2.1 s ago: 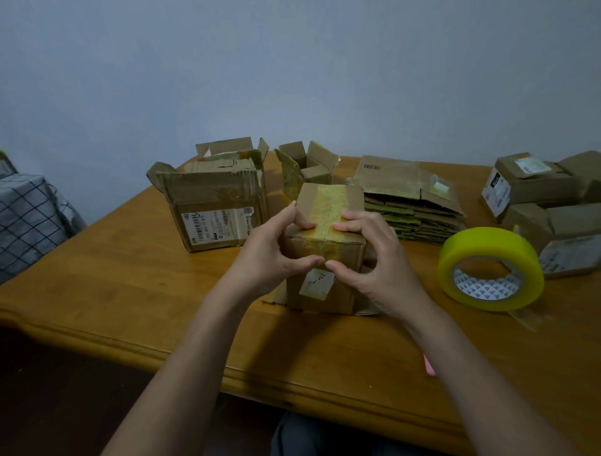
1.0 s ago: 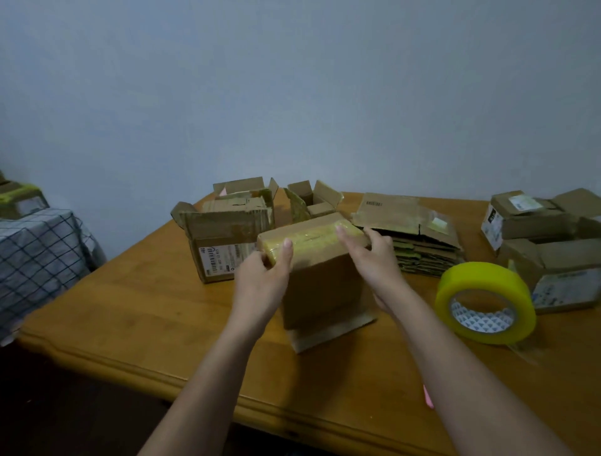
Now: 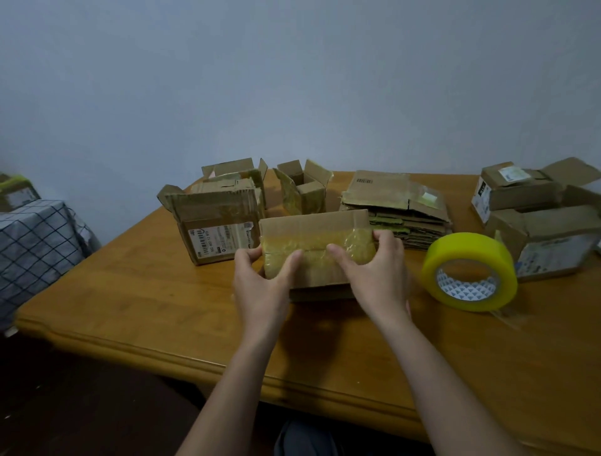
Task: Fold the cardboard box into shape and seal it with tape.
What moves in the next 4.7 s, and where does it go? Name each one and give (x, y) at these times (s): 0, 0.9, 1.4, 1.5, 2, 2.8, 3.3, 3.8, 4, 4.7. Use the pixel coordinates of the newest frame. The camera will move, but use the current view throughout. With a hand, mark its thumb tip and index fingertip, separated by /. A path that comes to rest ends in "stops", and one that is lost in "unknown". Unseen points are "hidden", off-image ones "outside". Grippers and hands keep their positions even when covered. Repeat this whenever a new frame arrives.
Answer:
cardboard box with small square sticker: (316, 254) (315, 257) (305, 216) (306, 223) (311, 248) (237, 262) (207, 231) stops
cardboard box with barcode shipping label: (381, 191) (381, 191) (381, 191) (381, 191) (381, 191) (381, 191) (381, 191) (381, 191) (380, 190) (346, 170)
left hand: (293, 250)/(270, 249) (249, 234)/(269, 241) (256, 255)/(240, 224) (256, 264)/(241, 222) (279, 267)/(261, 252) (234, 288)/(216, 283) (201, 257)/(174, 254) (324, 230)/(321, 222) (335, 225)/(333, 216) (292, 174)/(281, 146)
right hand: (333, 243)/(365, 233) (364, 225)/(365, 229) (340, 242)/(361, 217) (338, 265)/(365, 212) (333, 267)/(361, 233) (261, 286)/(266, 255) (252, 261)/(251, 240) (384, 224)/(382, 216) (390, 228)/(386, 224) (372, 163)/(367, 136)

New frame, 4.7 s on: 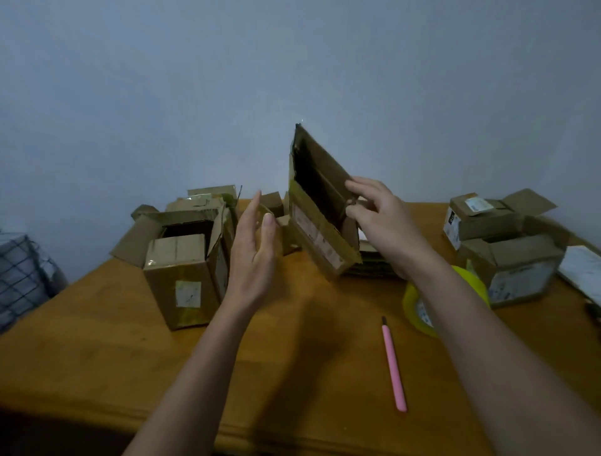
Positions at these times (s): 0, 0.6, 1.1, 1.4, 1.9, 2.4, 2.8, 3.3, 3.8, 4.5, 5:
cardboard box with barcode shipping label: (324, 205) (304, 318) (302, 321) (297, 319) (297, 325) (309, 334) (309, 333) (309, 333) (314, 331) (319, 328) (319, 328)
left hand: (270, 215)/(260, 186) (260, 280)/(263, 274) (271, 299)/(273, 286) (256, 293)/(236, 254) (262, 297)/(256, 271) (273, 301)/(269, 296) (272, 304)/(274, 287) (265, 310)/(262, 290) (276, 296)/(257, 275) (434, 296)/(413, 259) (424, 295)/(426, 290)
right hand: (348, 202)/(342, 176) (336, 231)/(329, 222) (320, 308)/(325, 262) (326, 284)/(330, 253) (330, 288)/(326, 274) (346, 283)/(349, 297) (348, 287)/(351, 298) (352, 287)/(350, 298) (374, 279)/(359, 264) (477, 351)/(489, 315) (478, 347)/(478, 348)

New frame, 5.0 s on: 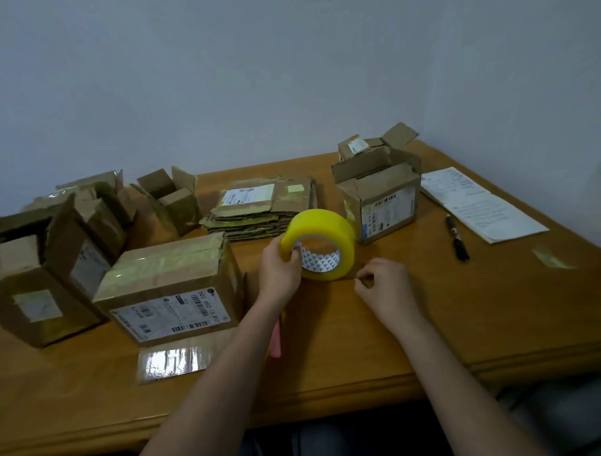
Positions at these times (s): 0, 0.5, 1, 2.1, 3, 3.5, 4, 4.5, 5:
cardboard box with barcode shipping label: (172, 296) (172, 296) (172, 296) (172, 296) (172, 296) (172, 296) (163, 309) (182, 300) (184, 298)
yellow tape roll: (318, 244) (310, 192) (168, 209) (166, 229) (168, 228) (167, 228) (171, 226) (138, 234) (141, 235)
left hand: (298, 244)/(301, 238) (284, 197)/(288, 212) (139, 211)/(147, 219) (151, 242)/(134, 222) (152, 242)/(142, 221) (152, 246)/(139, 220) (154, 249)/(157, 234) (114, 264)/(114, 246) (116, 269)/(109, 243)
right hand: (354, 278)/(355, 280) (369, 230)/(367, 229) (246, 251)/(243, 251) (233, 249)/(234, 264) (248, 247)/(249, 259) (238, 268)/(235, 260) (168, 293)/(206, 252) (205, 279)/(211, 236) (196, 287)/(204, 240)

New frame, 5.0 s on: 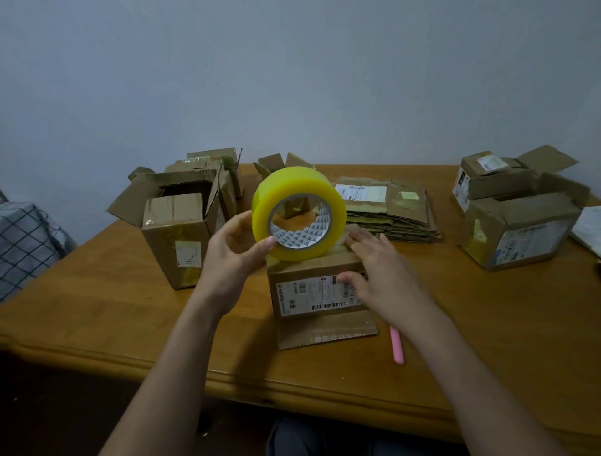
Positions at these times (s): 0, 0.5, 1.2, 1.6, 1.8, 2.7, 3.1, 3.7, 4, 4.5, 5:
cardboard box with barcode shipping label: (317, 280) (319, 278) (319, 278) (325, 270) (325, 271) (346, 271) (349, 269) (353, 265) (352, 265) (352, 262) (338, 262)
yellow tape roll: (299, 213) (275, 217) (252, 220) (231, 247) (231, 252) (251, 301) (259, 306) (276, 316) stops
left hand: (277, 239)/(264, 214) (246, 234)/(241, 206) (226, 225)/(222, 199) (207, 249)/(202, 223) (206, 254)/(208, 233) (259, 288)/(252, 259) (278, 266)/(267, 264) (294, 264)/(299, 267) (300, 265)/(299, 272) (298, 266)/(304, 265) (303, 265)/(306, 264)
right hand: (331, 273)/(341, 230) (324, 274)/(327, 227) (271, 281)/(300, 223) (299, 272)/(313, 223) (269, 273)/(299, 224) (310, 275)/(322, 235) (325, 275)/(323, 234) (338, 263)/(331, 234) (318, 263)/(330, 239) (320, 263)/(329, 235) (434, 294)/(409, 270)

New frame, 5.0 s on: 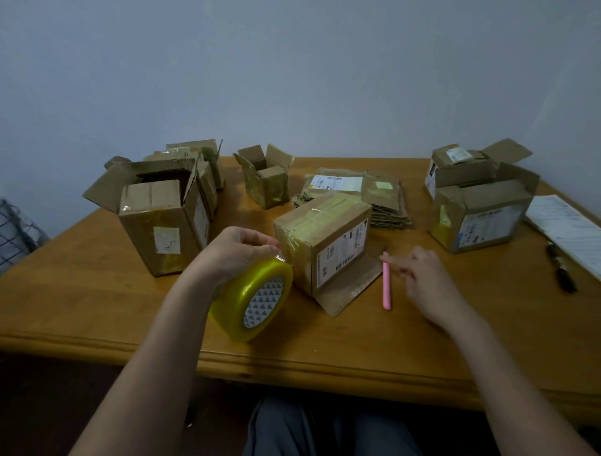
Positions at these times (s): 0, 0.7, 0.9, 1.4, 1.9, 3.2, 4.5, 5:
yellow tape roll: (254, 298) (254, 299) (255, 299) (252, 300) (232, 311) (230, 311) (232, 328) (311, 324)
pink utility knife: (386, 280) (395, 270) (380, 213) (322, 216) (309, 226) (312, 231) (339, 219) (402, 303)
left hand: (277, 247)/(281, 247) (278, 248)/(279, 247) (280, 248)/(280, 250) (273, 246)/(280, 244) (255, 253)/(257, 261) (253, 253)/(255, 262) (254, 270)/(259, 274) (342, 272)/(349, 273)
right hand: (402, 274)/(379, 252) (386, 267)/(386, 258) (363, 207)/(360, 216) (318, 201)/(318, 210) (291, 221)/(292, 227) (290, 223)/(297, 240) (312, 205)/(315, 217) (407, 295)/(383, 282)

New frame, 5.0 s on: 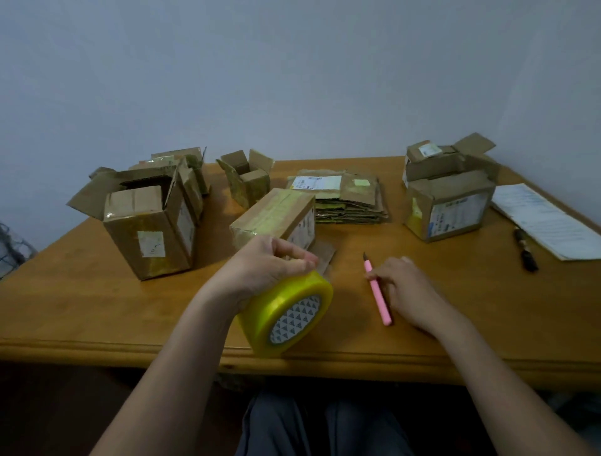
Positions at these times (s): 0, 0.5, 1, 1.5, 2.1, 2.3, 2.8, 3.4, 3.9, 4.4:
cardboard box with barcode shipping label: (276, 228) (276, 228) (276, 228) (276, 228) (276, 228) (273, 235) (267, 247) (268, 246) (267, 241) (271, 245)
yellow tape roll: (286, 311) (330, 288) (352, 241) (420, 238) (413, 232) stops
left hand: (313, 261)/(319, 262) (376, 253)/(361, 218) (341, 250)/(349, 211) (413, 236)/(450, 217) (284, 161)/(301, 145) (247, 207)/(269, 201) (248, 233)/(263, 236) (265, 264)/(262, 243) (222, 226)/(224, 235) (234, 235)/(222, 225)
right hand: (382, 283)/(360, 272) (361, 248)/(367, 261) (412, 235)/(411, 250) (455, 268)/(469, 273) (373, 227)/(363, 224) (291, 228)/(277, 216) (262, 245)/(265, 241) (268, 259)/(265, 237) (272, 201)/(302, 185) (302, 215)/(307, 218)

